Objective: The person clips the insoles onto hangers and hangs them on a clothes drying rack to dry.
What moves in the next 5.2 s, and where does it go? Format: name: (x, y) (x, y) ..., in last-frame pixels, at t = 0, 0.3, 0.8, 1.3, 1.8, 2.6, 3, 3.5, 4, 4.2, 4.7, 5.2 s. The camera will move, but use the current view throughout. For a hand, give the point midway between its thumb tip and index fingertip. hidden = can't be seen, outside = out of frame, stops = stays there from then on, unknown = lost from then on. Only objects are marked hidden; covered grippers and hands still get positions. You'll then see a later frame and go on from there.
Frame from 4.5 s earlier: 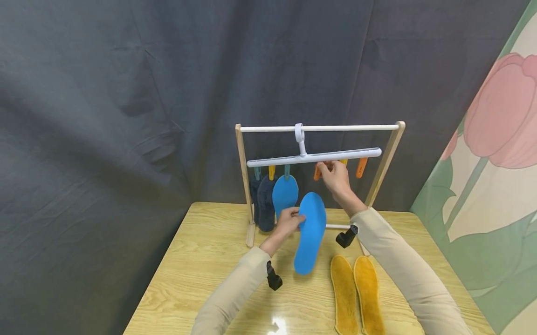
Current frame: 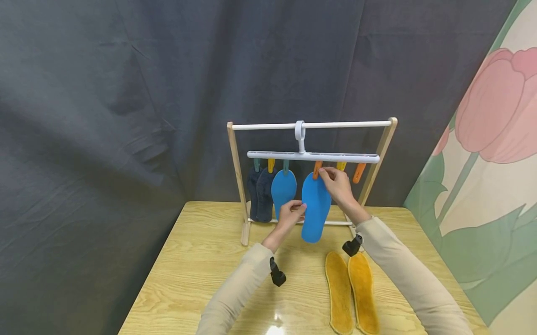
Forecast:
left hand: (310, 205) (309, 205) (312, 207) (311, 210) (310, 212) (312, 218) (315, 224) (315, 230) (317, 235) (319, 237) (324, 248) (330, 262)
right hand: (326, 169) (327, 172) (330, 175) (333, 177) (335, 179) (337, 171) (340, 166) stops

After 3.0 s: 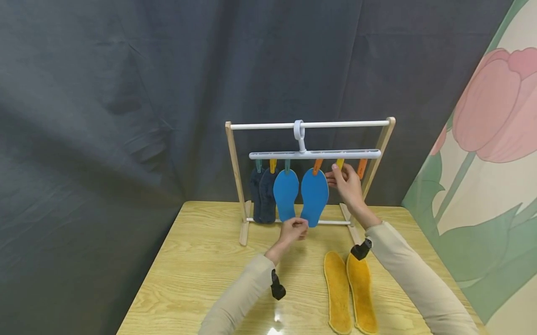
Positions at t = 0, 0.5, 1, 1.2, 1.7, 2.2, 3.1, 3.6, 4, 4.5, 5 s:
left hand: (314, 223) (314, 229) (317, 234) (319, 237) (323, 247) (329, 261) (332, 273) stops

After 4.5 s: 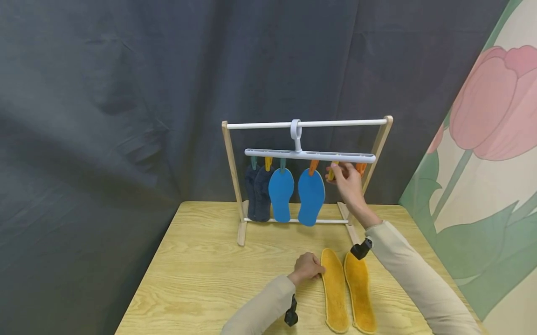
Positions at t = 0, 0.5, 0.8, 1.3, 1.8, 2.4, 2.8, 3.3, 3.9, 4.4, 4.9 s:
yellow fleece insole: (335, 289) (332, 289) (329, 284) (325, 282) (321, 278) (318, 276) (316, 274) (315, 271) (315, 264) (315, 260) (317, 247)
left hand: (328, 273) (327, 271) (325, 266) (323, 260) (321, 256) (319, 255) (319, 251) (319, 247) (319, 242) (319, 238) (320, 227)

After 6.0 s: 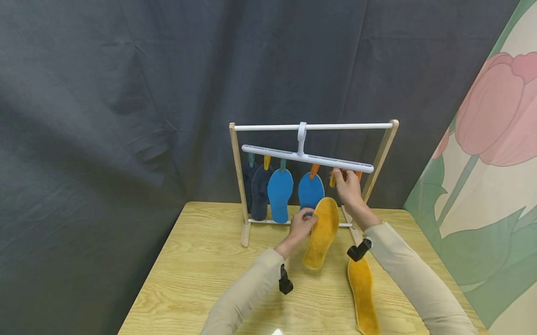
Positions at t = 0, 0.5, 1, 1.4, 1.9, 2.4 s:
yellow fleece insole: (323, 233) (325, 226) (329, 221) (328, 223) (331, 218) hidden
left hand: (324, 215) (326, 207) (329, 202) (329, 204) (330, 199) unknown

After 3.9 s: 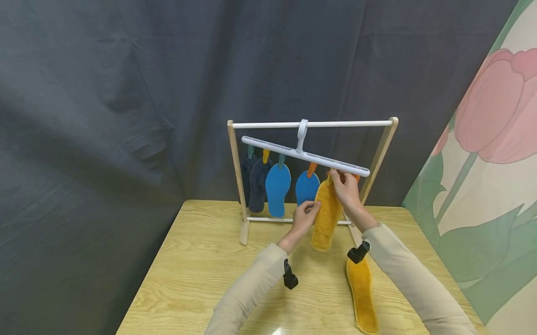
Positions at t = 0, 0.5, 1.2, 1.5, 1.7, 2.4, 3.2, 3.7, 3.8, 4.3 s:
yellow fleece insole: (326, 214) (327, 212) (330, 210) (331, 210) (331, 206) stops
left hand: (326, 203) (326, 206) (324, 215) (322, 219) (321, 219) (322, 222) (323, 226) (324, 228) stops
right hand: (338, 170) (342, 173) (344, 176) (344, 177) (345, 178) (346, 181) (351, 181) (353, 177) (353, 176) (357, 171)

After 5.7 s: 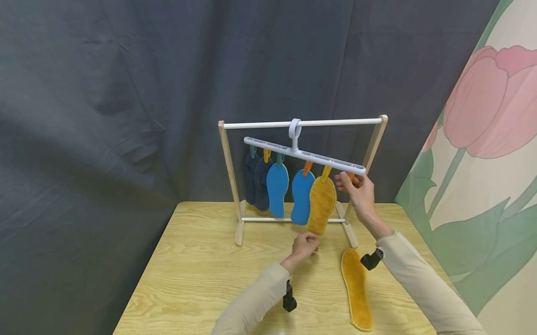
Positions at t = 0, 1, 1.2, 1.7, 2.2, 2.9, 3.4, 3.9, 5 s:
yellow fleece insole: (356, 288) (356, 288) (356, 288) (356, 288) (356, 288) (357, 289) (356, 287) (350, 284) (341, 280)
left hand: (326, 240) (332, 252) (336, 258) (341, 266) (348, 274) (352, 279) (350, 279) (346, 274) (340, 264)

